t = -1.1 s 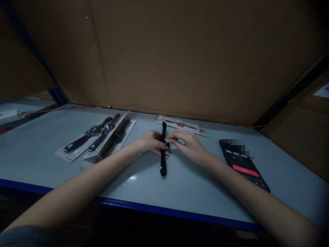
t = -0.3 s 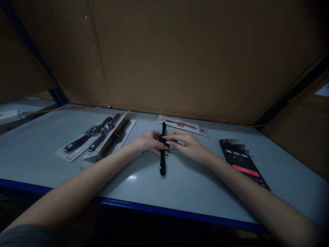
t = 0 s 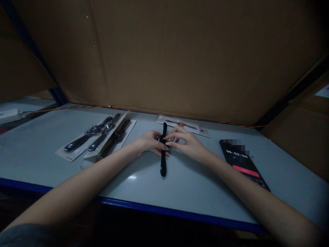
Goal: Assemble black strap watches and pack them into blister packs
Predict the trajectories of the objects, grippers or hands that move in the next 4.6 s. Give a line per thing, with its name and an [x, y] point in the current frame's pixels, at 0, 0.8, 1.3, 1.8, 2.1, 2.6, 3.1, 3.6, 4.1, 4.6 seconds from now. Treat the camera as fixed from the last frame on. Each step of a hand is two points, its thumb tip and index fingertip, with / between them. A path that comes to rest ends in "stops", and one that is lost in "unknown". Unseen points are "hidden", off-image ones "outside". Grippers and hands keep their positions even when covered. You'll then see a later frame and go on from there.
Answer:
right hand: [168, 143]/[164, 141] [171, 144]/[164, 146] [171, 141]/[163, 143] [168, 142]/[166, 144] [169, 142]/[164, 143] [170, 143]/[169, 143] [169, 143]/[168, 141] [169, 141]/[170, 147] [171, 141]/[167, 140] [170, 143]/[170, 147]

